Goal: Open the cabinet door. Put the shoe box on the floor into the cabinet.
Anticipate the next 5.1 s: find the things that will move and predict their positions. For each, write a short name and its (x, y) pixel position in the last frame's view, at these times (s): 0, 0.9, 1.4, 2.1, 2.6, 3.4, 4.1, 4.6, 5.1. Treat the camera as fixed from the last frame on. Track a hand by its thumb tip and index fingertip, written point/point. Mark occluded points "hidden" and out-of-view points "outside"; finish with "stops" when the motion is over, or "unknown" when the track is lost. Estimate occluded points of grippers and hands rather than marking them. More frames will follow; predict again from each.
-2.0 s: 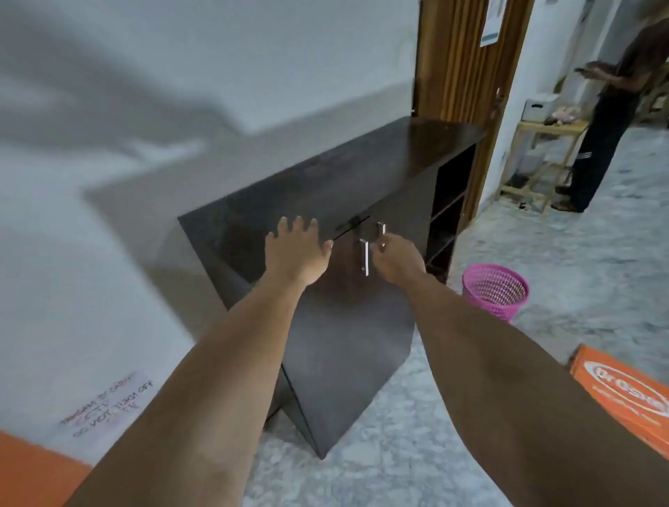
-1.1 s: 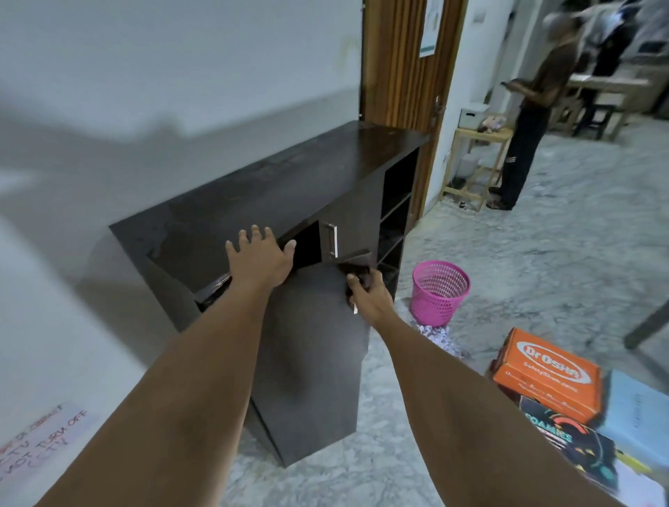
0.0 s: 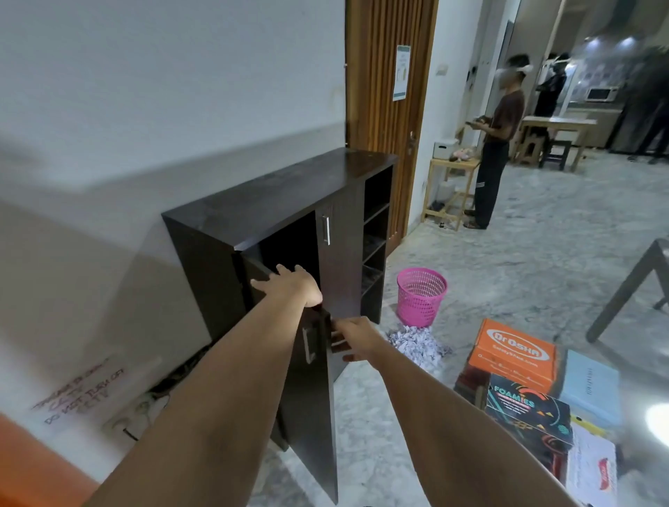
dark cabinet door: (308, 392) (272, 477) stops
dark cabinet door: (342, 272) (346, 240) (361, 255) (396, 263) (391, 266) (389, 310) stops
black Foamies shoe box: (528, 413) (528, 413) (528, 413) (528, 413) (528, 413) (528, 413) (525, 403) (488, 391) (352, 374)
left hand: (313, 299)/(294, 269) (321, 198)/(312, 191) (323, 196)/(313, 191) (332, 197)/(327, 189) (352, 211)/(347, 192) (511, 322)/(505, 321) (498, 386)/(490, 389) (457, 390)/(453, 395) (334, 395)/(330, 407)
right hand: (329, 321)/(327, 338) (320, 230)/(330, 225) (357, 238)/(370, 236) (413, 203)/(445, 207) (421, 215)/(449, 209) (554, 332)/(577, 342) (556, 415)/(573, 432) (519, 396)/(523, 406) (380, 366)/(383, 365)

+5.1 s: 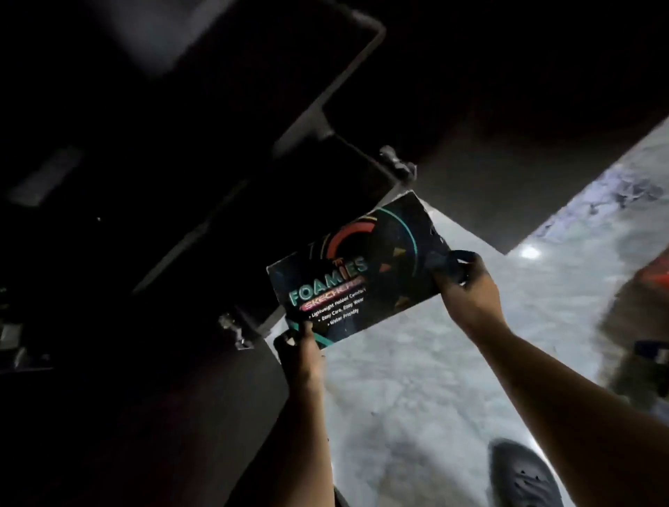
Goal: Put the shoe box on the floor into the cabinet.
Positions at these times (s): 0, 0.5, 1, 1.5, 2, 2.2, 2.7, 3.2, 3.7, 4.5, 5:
black Foamies shoe box: (358, 269) (273, 231) (244, 238) (271, 238) stops
tan shoe box with diamond logo: outside outside outside outside outside outside (574, 312) (312, 213) (222, 218) hidden hidden
left hand: (305, 314)/(300, 330) (250, 283)/(255, 295) (254, 273)/(260, 276) (397, 273)/(397, 282) (667, 356)/(645, 345) outside (515, 334)/(503, 325) (269, 277)/(260, 284) (198, 270)/(194, 281) (457, 282)/(450, 292) outside
right hand: (436, 267)/(447, 259) (309, 227)/(321, 218) (279, 222)/(293, 211) (421, 258)/(425, 260) outside outside (643, 376)/outside (358, 241)/(379, 224) (265, 219)/(265, 208) (514, 289)/(513, 293) outside

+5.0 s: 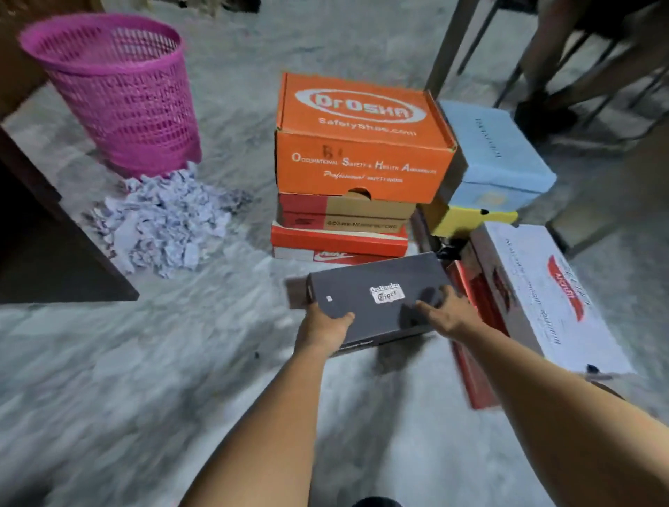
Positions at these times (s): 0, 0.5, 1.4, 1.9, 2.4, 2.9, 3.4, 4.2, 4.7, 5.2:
dark Onitsuka Tiger shoe box: (382, 300) (331, 317) outside hidden hidden hidden hidden hidden hidden hidden
white Skechers shoe box: (544, 298) (544, 298) (544, 298) (544, 298) (544, 298) (544, 298) (544, 298) (455, 310) (131, 439) outside
left hand: (355, 313)/(335, 310) (278, 335)/(253, 324) unknown
right hand: (412, 300)/(441, 294) (380, 325)/(401, 314) outside unknown

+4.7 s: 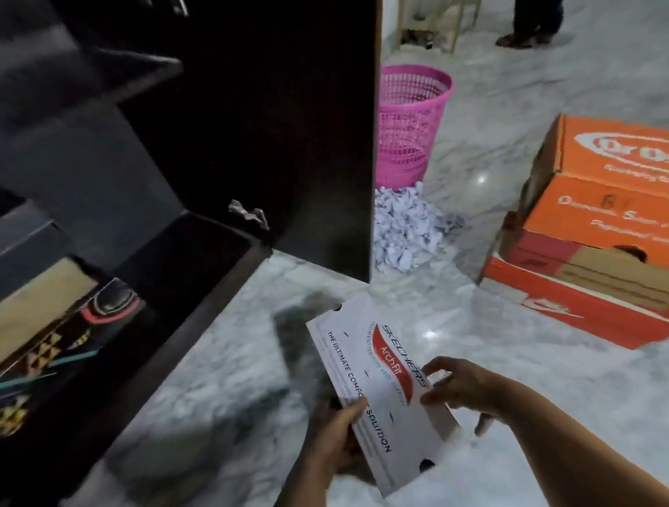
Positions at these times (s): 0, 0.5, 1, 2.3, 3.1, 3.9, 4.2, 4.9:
white Skechers shoe box: (382, 387) (196, 272) (166, 246) hidden hidden (213, 267) stops
red GoWalk 4 shoe box: outside outside outside outside outside (215, 281) (147, 233) (127, 216)
left hand: (370, 406)/(365, 401) (203, 293)/(168, 292) (189, 258)/(149, 253) (622, 359)/(611, 376) (590, 414)/(566, 408) (210, 297)/(215, 306) (160, 247)/(113, 244) (126, 218)/(83, 218)
right hand: (425, 400)/(421, 377) (245, 275)/(245, 263) (198, 251)/(203, 238) outside (663, 483)/outside (286, 283)/(294, 267) (196, 232)/(218, 211) (160, 200)/(171, 187)

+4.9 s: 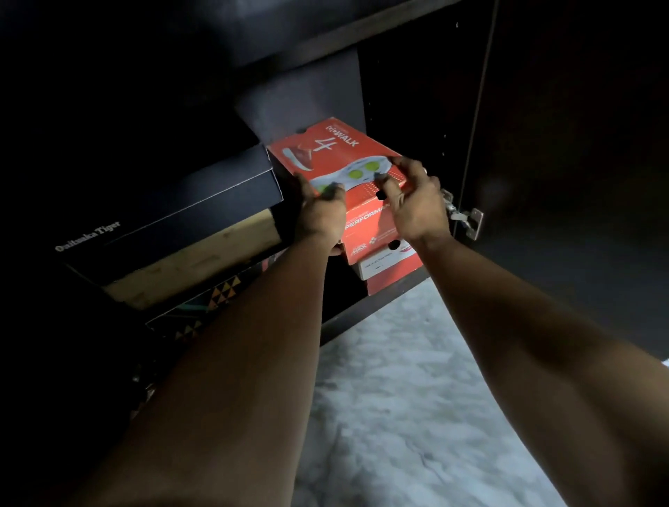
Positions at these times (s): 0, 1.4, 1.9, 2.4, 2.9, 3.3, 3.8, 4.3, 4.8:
red GoWalk 4 shoe box: (345, 183) hidden hidden (360, 193) stops
orange Dr. Osha shoe box: hidden hidden hidden hidden hidden (156, 36) (94, 63) (88, 66) outside

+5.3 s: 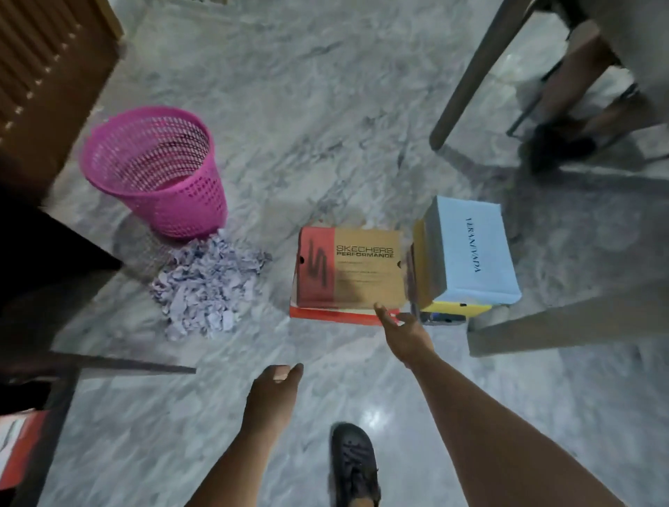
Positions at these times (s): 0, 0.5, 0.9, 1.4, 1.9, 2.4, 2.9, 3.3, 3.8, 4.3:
tan and red Skechers shoe box: (350, 268) (351, 263) (349, 282) outside hidden hidden hidden hidden hidden hidden
red Nike shoe box: (340, 315) (340, 315) (340, 315) (340, 315) (340, 315) (340, 315) (340, 315) (340, 315) (345, 285) (346, 304)
left hand: (299, 362)/(294, 369) (320, 283)/(308, 282) (312, 313)/(301, 315) outside unknown
right hand: (378, 302)/(394, 312) (386, 276)/(394, 281) (395, 295)/(399, 290) outside unknown

